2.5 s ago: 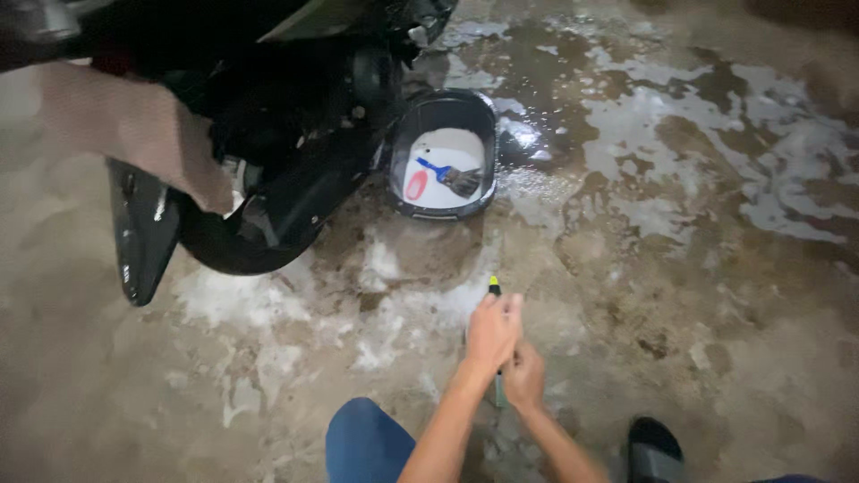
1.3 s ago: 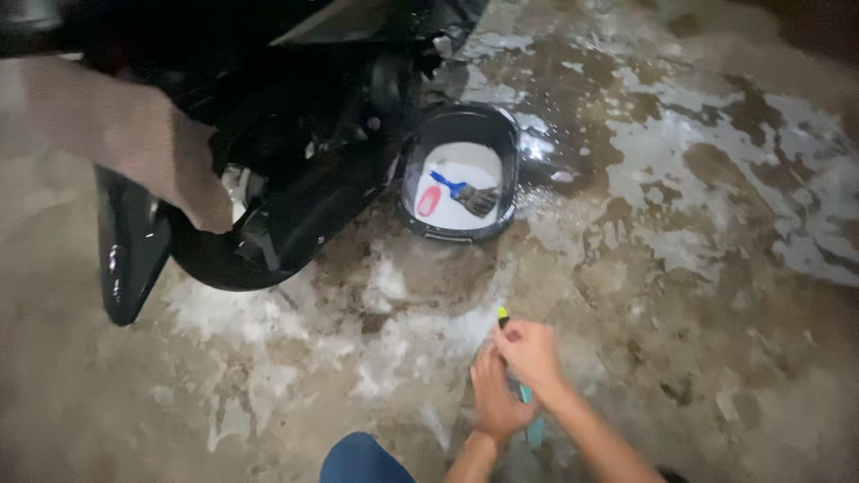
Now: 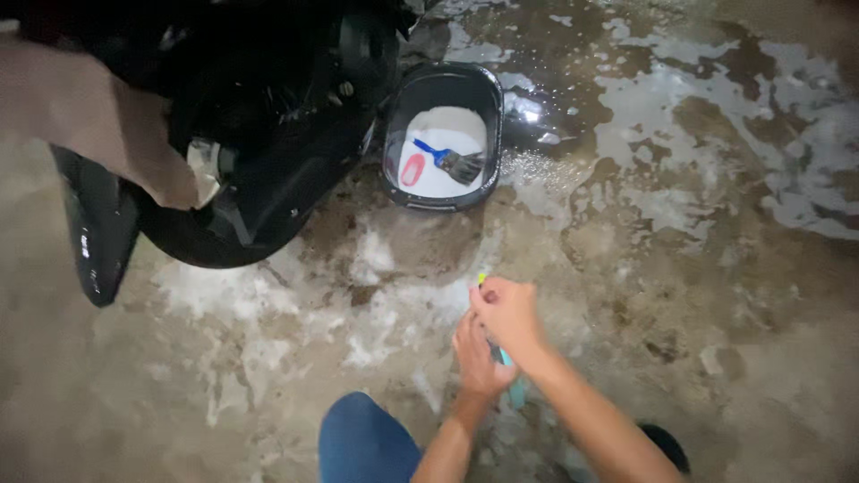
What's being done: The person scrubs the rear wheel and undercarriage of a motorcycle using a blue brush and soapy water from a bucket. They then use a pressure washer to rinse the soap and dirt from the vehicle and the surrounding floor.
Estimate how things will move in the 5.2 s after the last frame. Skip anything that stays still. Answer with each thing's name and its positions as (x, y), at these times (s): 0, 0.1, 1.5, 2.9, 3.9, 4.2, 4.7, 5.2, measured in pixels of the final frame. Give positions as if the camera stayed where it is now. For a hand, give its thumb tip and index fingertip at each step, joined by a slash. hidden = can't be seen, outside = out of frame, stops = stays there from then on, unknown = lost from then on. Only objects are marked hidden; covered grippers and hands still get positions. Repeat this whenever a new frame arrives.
translucent pump spray bottle with turquoise knob and yellow nozzle: (494, 346) (497, 353) (570, 302) outside outside outside outside outside
left hand: (525, 354)/(486, 312) (526, 356)/(486, 313) (583, 308)/(491, 257) outside outside outside outside outside
right hand: (473, 295)/(480, 304) (481, 296)/(485, 306) (555, 267)/(573, 336) (670, 170)/(698, 263) outside outside outside outside

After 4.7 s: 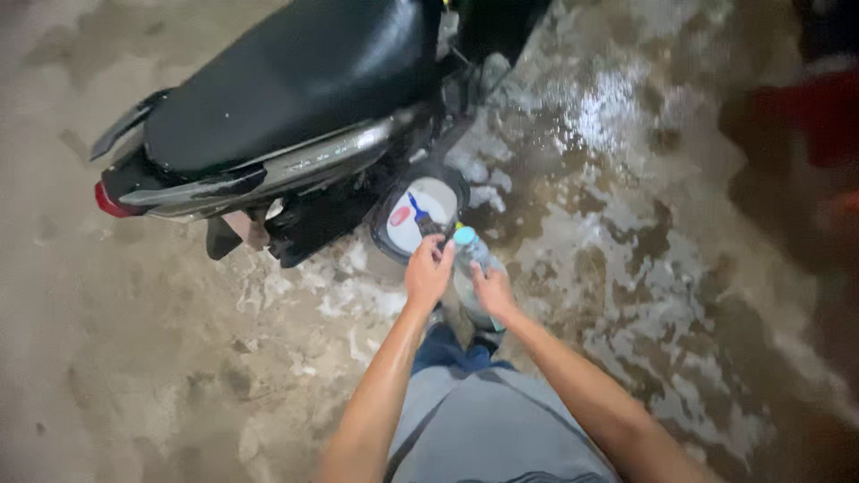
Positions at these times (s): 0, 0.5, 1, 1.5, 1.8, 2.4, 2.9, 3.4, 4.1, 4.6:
translucent pump spray bottle with turquoise knob and yellow nozzle: (476, 279) (460, 262) (499, 245) (541, 207) (549, 208) (603, 151) (611, 144) (618, 132) (633, 125) (632, 121)
left hand: (453, 244)/(442, 241) (453, 210)/(448, 209) (486, 198)/(480, 198) (524, 174)/(508, 173) (534, 164)/(518, 172) (585, 130)/(563, 136) (597, 109)/(575, 114) (607, 97)/(582, 98) (626, 84)/(603, 84) (630, 84)/(606, 86)
right hand: (473, 262)/(478, 286) (463, 252)/(469, 275) (496, 234)/(507, 254) (531, 206)/(540, 220) (537, 205)/(549, 217) (583, 157)/(593, 171) (592, 149)/(591, 163) (600, 133)/(605, 148) (615, 121)/(620, 144) (614, 117)/(618, 141)

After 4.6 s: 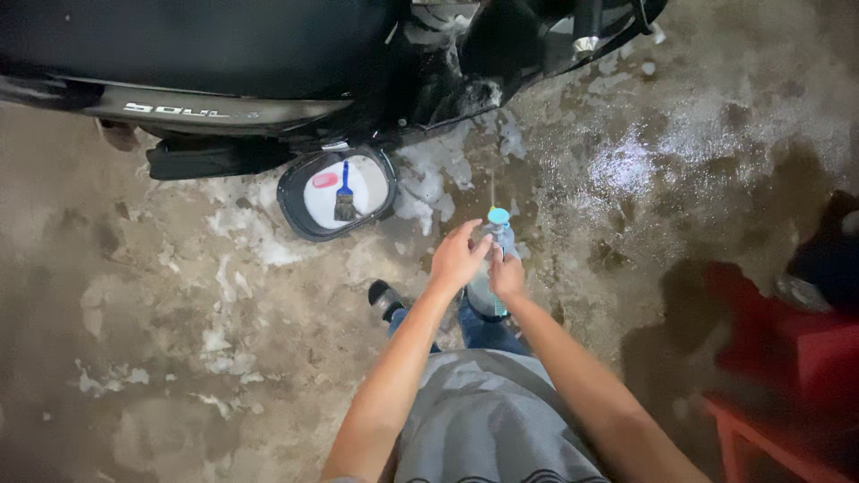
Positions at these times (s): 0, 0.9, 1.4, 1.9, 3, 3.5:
translucent pump spray bottle with turquoise knob and yellow nozzle: (494, 264) (482, 252) (484, 236) (475, 221) (209, 338) (79, 279)
left hand: (491, 239)/(479, 220) (475, 226)/(458, 206) (466, 225)/(452, 207) (446, 216)/(428, 200) (153, 316)/(161, 316) outside
right hand: (496, 243)/(491, 265) (477, 242)/(478, 237) (475, 222)/(480, 212) (474, 196)/(471, 218) (224, 337)/(241, 325) (72, 304)/(103, 293)

